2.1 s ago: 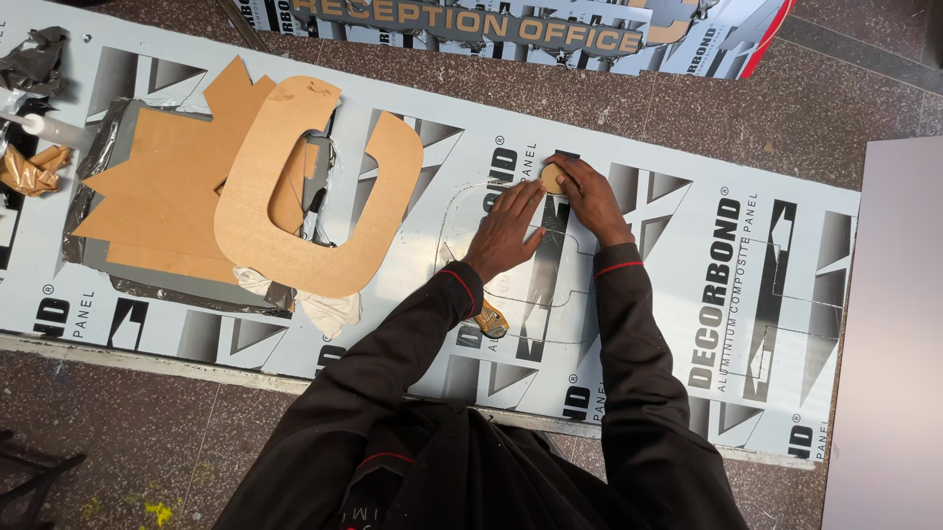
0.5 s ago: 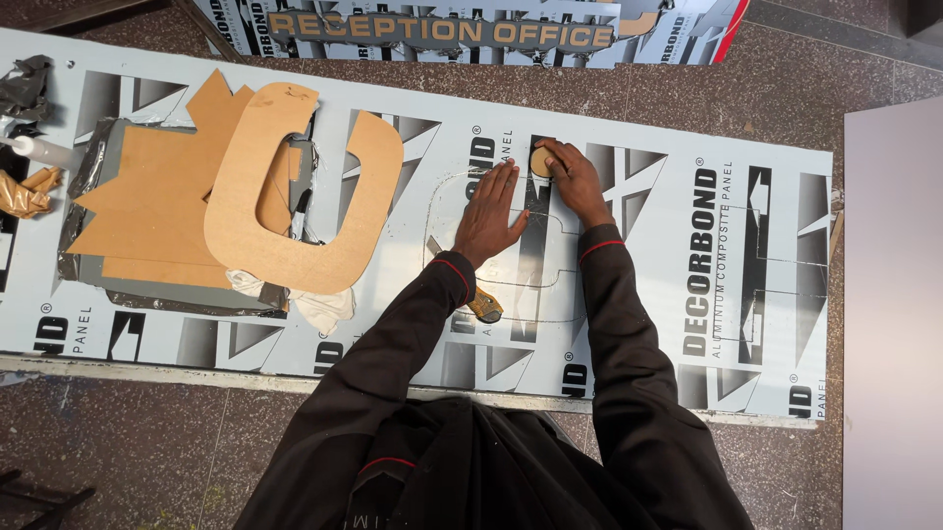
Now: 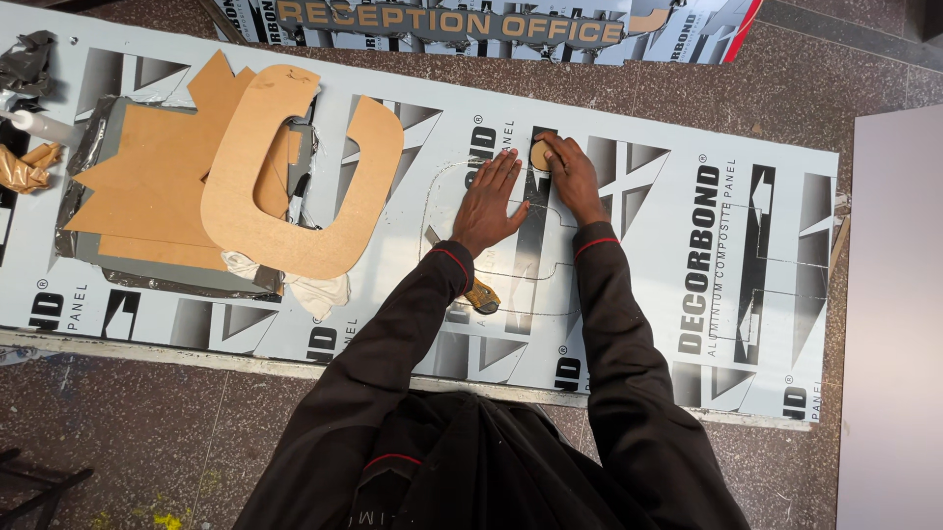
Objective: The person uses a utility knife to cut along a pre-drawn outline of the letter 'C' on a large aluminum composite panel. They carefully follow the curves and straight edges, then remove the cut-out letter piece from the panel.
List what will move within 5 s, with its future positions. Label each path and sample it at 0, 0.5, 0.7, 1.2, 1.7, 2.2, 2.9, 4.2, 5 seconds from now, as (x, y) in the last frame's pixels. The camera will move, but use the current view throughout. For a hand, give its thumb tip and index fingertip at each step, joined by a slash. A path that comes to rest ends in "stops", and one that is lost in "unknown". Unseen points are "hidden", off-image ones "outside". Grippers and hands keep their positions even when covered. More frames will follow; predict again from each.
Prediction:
small round tan disc: (542, 155) (560, 154) (587, 165) (572, 161) (577, 165) (614, 205) (619, 225) (613, 275) (593, 299)
left hand: (529, 202)/(522, 162) (531, 203)/(524, 161) (530, 202)/(531, 167) (531, 200)/(537, 170) (532, 201)/(536, 170) (530, 201)/(534, 170) (530, 199)/(534, 171) (580, 313)/(569, 270) (575, 309)/(572, 271)
right hand: (548, 153)/(536, 134) (568, 145)/(559, 129) (592, 158)/(591, 142) (574, 153)/(568, 141) (582, 156)/(579, 143) (612, 204)/(619, 185) (612, 228)/(638, 208) (612, 274)/(614, 257) (588, 298)/(584, 280)

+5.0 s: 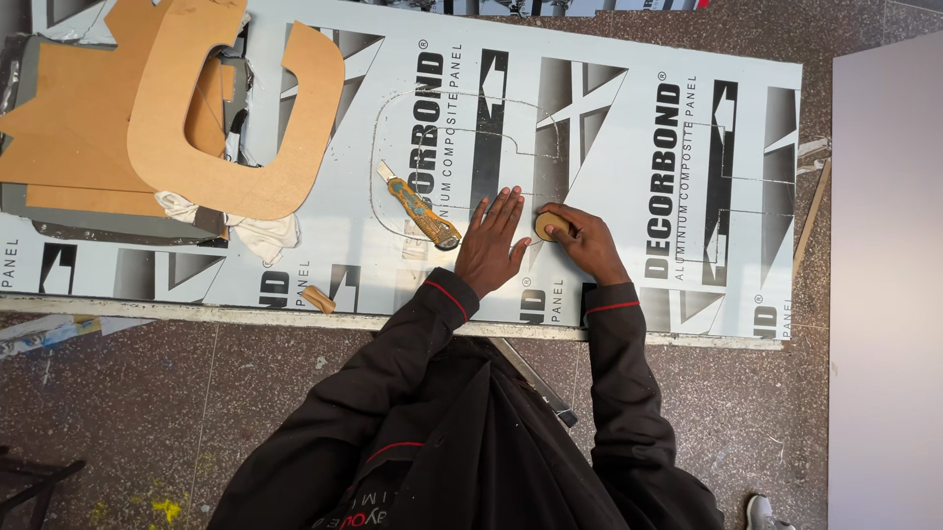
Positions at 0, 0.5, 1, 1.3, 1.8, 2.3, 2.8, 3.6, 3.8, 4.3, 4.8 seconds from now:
small round tan disc: (550, 227) (545, 232) (544, 246) (517, 244) (492, 237) (460, 238) (452, 203) (435, 191) (434, 190) (423, 194) (456, 194)
yellow utility knife: (421, 212) (421, 212) (365, 209) (346, 209) (346, 209) (346, 209) (360, 195) (313, 211) stops
left hand: (531, 238)/(525, 199) (532, 245)/(524, 200) (444, 239)/(407, 205) (439, 244)/(414, 209) (445, 280)/(459, 266) (426, 257)/(433, 233) (362, 211)/(361, 187) (418, 232)/(411, 194) (418, 230)/(403, 186) (424, 227)/(405, 181) (417, 228)/(417, 195)
right hand: (545, 227)/(539, 208) (542, 232)/(540, 213) (545, 245)/(554, 230) (520, 240)/(523, 225) (488, 240)/(493, 217) (460, 241)/(471, 220) (454, 204)/(458, 184) (438, 194)/(440, 171) (435, 191)/(435, 169) (420, 196)/(417, 173) (455, 195)/(455, 175)

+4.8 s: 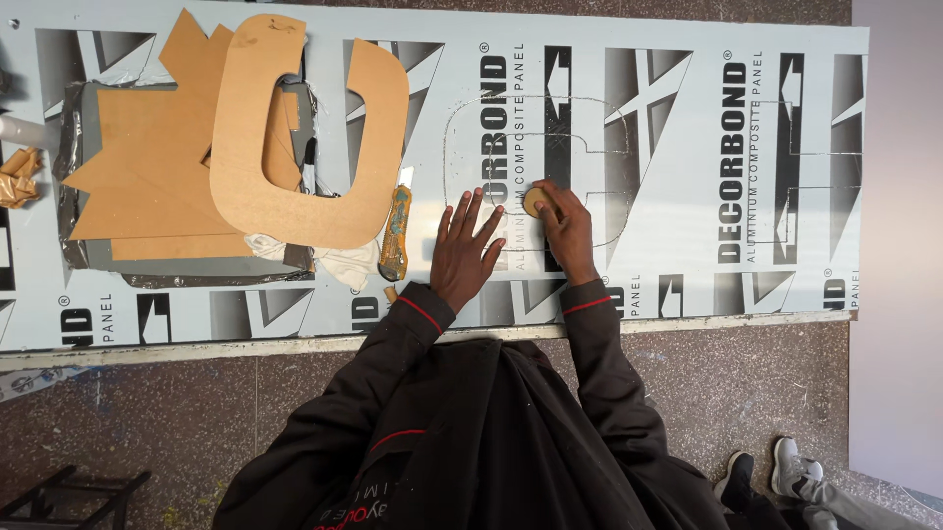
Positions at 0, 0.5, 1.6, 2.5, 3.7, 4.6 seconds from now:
small round tan disc: (538, 202) (525, 197) (545, 203) (591, 196) (574, 199) (575, 194)
right hand: (537, 202)/(536, 183) (525, 199)/(522, 181) (543, 203)/(537, 185) (592, 198)/(589, 176) (571, 205)/(562, 205) (571, 196)/(559, 192)

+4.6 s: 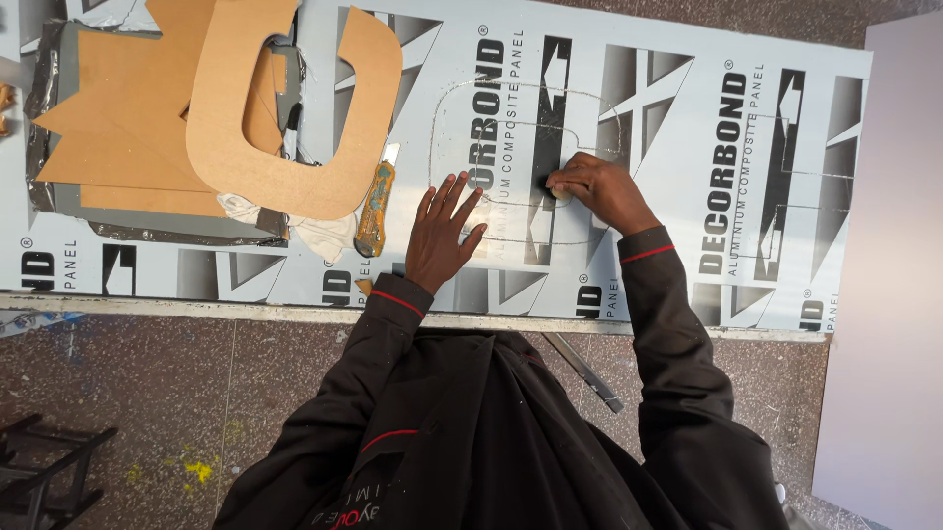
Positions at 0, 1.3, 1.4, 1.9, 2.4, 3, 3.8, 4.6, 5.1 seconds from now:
small round tan disc: (561, 185) (482, 232) (475, 224) (394, 212) stops
yellow utility knife: (376, 208) (376, 208) (376, 208) (360, 181) (511, 258) (507, 270) (512, 264) stops
left hand: (486, 224)/(483, 190) (445, 214)/(451, 188) (436, 216)/(442, 191) (365, 196)/(350, 160) (458, 244)/(459, 221) (477, 268)/(484, 250) (477, 260)/(488, 248) stops
right hand: (555, 186)/(545, 181) (462, 240)/(491, 212) (455, 234)/(480, 203) (404, 208)/(418, 187) (490, 258)/(507, 222) (488, 270)/(487, 245) (493, 265)/(488, 244) stops

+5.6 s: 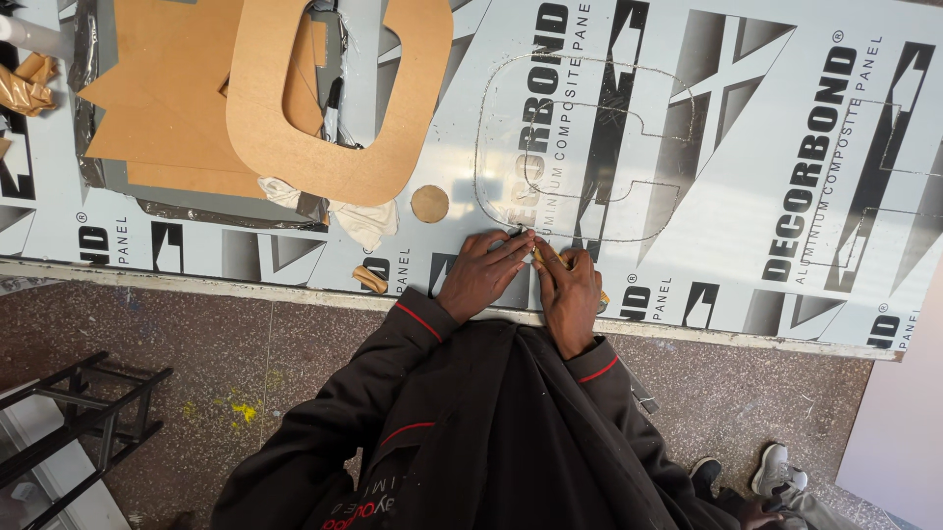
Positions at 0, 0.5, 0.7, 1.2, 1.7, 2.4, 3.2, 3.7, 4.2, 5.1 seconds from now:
C-shaped piece of protective film: (498, 140) (498, 140) (498, 140) (498, 140) (520, 208) (527, 216) (526, 194) (521, 188) (576, 143) (609, 128)
left hand: (522, 259)/(534, 246) (523, 257)/(535, 240) (518, 255)/(529, 232) (521, 226)/(517, 227) (517, 205)/(519, 205) (530, 221)/(519, 225) (519, 202)/(523, 175) (543, 213)/(514, 129) (539, 209)/(488, 128) (519, 107)/(495, 66)
right hand: (536, 264)/(535, 242) (533, 260)/(536, 236) (532, 262)/(536, 239) (531, 289)/(526, 270) (520, 227)/(528, 228) (531, 230)/(539, 219) (524, 210)/(533, 205) (519, 199)/(525, 161) (604, 154)/(596, 150) (637, 107)/(632, 123)

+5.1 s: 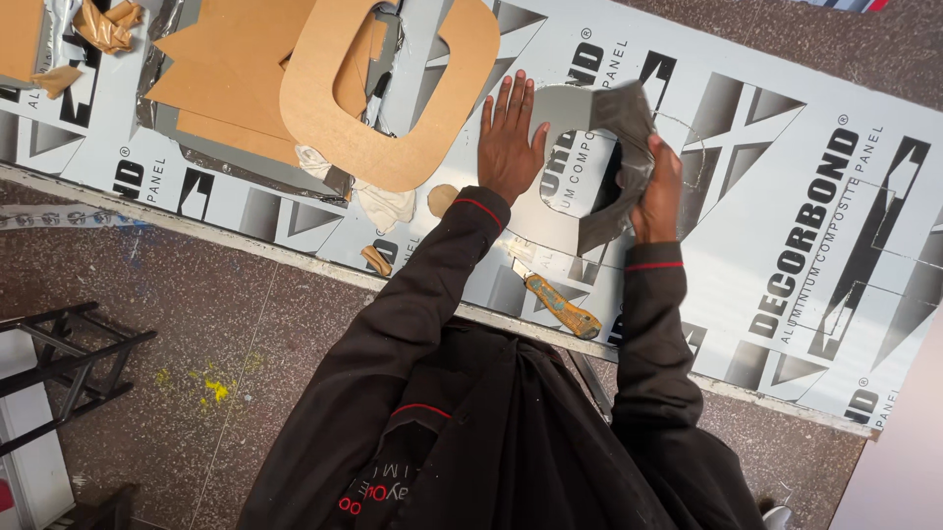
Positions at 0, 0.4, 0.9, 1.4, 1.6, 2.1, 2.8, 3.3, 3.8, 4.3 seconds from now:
C-shaped piece of protective film: (625, 155) (647, 265) (667, 208) (650, 228) (657, 276) (643, 270) (677, 247) (648, 234) (582, 227) (442, 188)
left hand: (546, 121)/(530, 80) (549, 126)/(527, 83) (659, 191)/(677, 160) (659, 163)/(677, 139) (667, 163)/(680, 138) (617, 244)/(621, 242) (612, 243)/(628, 208) (601, 189)/(637, 188) (569, 196)/(579, 185) (440, 120)/(440, 152)
right hand: (653, 137)/(646, 150) (638, 291)/(634, 304) (712, 159)/(715, 187) (673, 210)/(674, 236) (668, 285)/(662, 311) (673, 272)/(663, 255) (681, 237)/(687, 242) (647, 236)/(676, 226) (590, 249)/(588, 214) (648, 218)/(654, 214)

